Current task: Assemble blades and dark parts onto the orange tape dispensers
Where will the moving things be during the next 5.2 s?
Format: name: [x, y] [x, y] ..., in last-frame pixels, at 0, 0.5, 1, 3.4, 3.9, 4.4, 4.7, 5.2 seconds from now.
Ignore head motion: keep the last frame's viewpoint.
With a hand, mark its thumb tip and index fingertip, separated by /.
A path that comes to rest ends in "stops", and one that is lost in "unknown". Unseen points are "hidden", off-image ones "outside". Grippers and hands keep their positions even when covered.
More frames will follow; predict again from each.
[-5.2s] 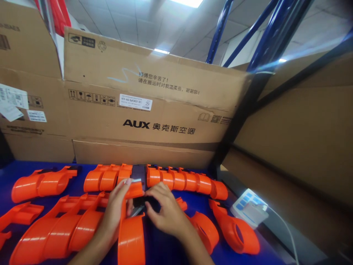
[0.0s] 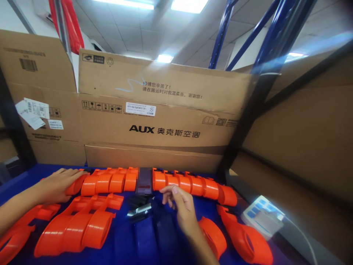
orange tape dispenser: hidden [96, 168] [155, 220] hidden [131, 218] [146, 229] [147, 232] [140, 230]
dark blue plastic plate: hidden [107, 151] [156, 191] hidden [145, 177] [156, 193] [156, 195] [151, 192]
black roller: hidden [101, 146] [157, 180] hidden [136, 175] [148, 190] [146, 193] [142, 189]
thin silver blade: hidden hidden [157, 177] hidden [137, 172] [148, 186] [146, 189] [143, 185]
right hand: [172, 185]/[161, 192] [165, 187]/[157, 189] [158, 190]/[159, 178] [149, 220]/[148, 223] [151, 215]/[151, 221] [157, 199]/[155, 183] [156, 200]/[152, 189] [153, 202]/[150, 183]

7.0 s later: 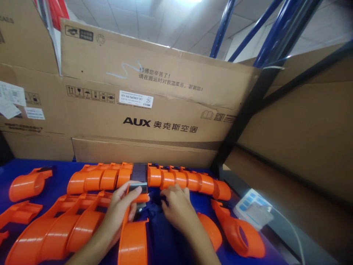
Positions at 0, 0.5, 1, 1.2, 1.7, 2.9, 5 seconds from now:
orange tape dispenser: [133, 235] [136, 234] [136, 236] [133, 229] [135, 233] [137, 237] [143, 219]
black roller: [138, 188] [141, 189] [144, 190] [155, 182] [144, 208] hidden hidden
thin silver blade: [138, 184] [141, 184] [140, 185] [135, 179] [137, 181] [146, 189] hidden
left hand: [141, 186]/[140, 190] [140, 183]/[140, 192] [140, 184]/[141, 188] [132, 179]/[134, 191] [135, 181]/[136, 186] [145, 191]/[143, 185] unknown
right hand: [164, 199]/[161, 197] [164, 186]/[158, 183] [150, 196]/[146, 188] [160, 187]/[159, 181] [147, 206]/[144, 202] [151, 191]/[150, 190] [149, 236]/[145, 195]

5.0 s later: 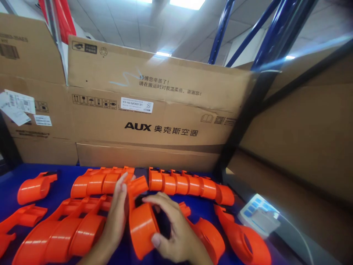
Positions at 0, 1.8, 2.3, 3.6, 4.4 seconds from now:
orange tape dispenser: [142, 223] [65, 183] stops
orange tape dispenser: [35, 188] [36, 191] [60, 151] [144, 228] [144, 230]
dark blue plastic plate: [57, 174] [55, 174] [82, 135] [153, 187] [153, 189]
black roller: [51, 173] [50, 173] [76, 130] [146, 182] [147, 184]
right hand: [149, 240]/[145, 199] [164, 200]/[154, 198] [165, 193]/[158, 197] [151, 192]/[150, 197] [154, 196]/[147, 201]

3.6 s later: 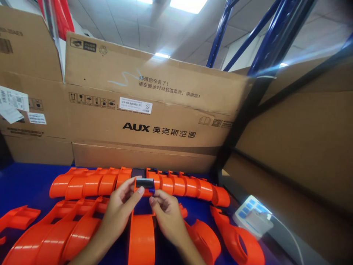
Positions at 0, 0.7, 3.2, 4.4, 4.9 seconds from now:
orange tape dispenser: [142, 231] [141, 234] [110, 220] [113, 221] [113, 222]
dark blue plastic plate: [151, 189] [151, 191] [127, 172] [131, 173] [130, 173]
black roller: [145, 184] [145, 187] [118, 169] [122, 171] [121, 170]
thin silver blade: [145, 180] [144, 181] [122, 165] [125, 166] [125, 166]
left hand: [143, 186]/[142, 178] [142, 189]/[141, 181] [119, 170]/[123, 168] [121, 170]/[125, 166] [122, 171]/[126, 167]
right hand: [148, 194]/[147, 199] [152, 198]/[145, 203] outside unknown

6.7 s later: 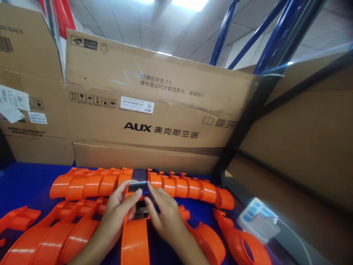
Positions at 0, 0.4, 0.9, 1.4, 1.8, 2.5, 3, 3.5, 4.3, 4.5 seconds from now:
orange tape dispenser: [135, 233] [136, 233] [135, 236] [127, 238] [130, 239] [133, 239] [134, 241] [132, 239] [134, 240] [134, 240]
dark blue plastic plate: [146, 191] [147, 191] [147, 194] [165, 186] [157, 199] hidden hidden hidden hidden hidden
black roller: [137, 187] [138, 188] [138, 189] [135, 189] [137, 191] [139, 192] [143, 193] [156, 183] [142, 215] [142, 215]
left hand: [142, 188]/[140, 185] [142, 188]/[140, 185] [142, 189]/[140, 188] [136, 185]/[137, 185] [138, 187]/[137, 188] [141, 188]/[140, 189] [138, 186]/[140, 193] [135, 184]/[135, 194] [138, 187]/[137, 193] [138, 187]/[138, 193]
right hand: [148, 200]/[146, 180] [152, 202]/[146, 181] [148, 200]/[146, 185] [166, 184]/[160, 188] [157, 200]/[154, 196] [159, 191]/[155, 188] [149, 198]/[144, 188] [162, 188]/[160, 183] [149, 207]/[146, 208] [151, 206]/[146, 205]

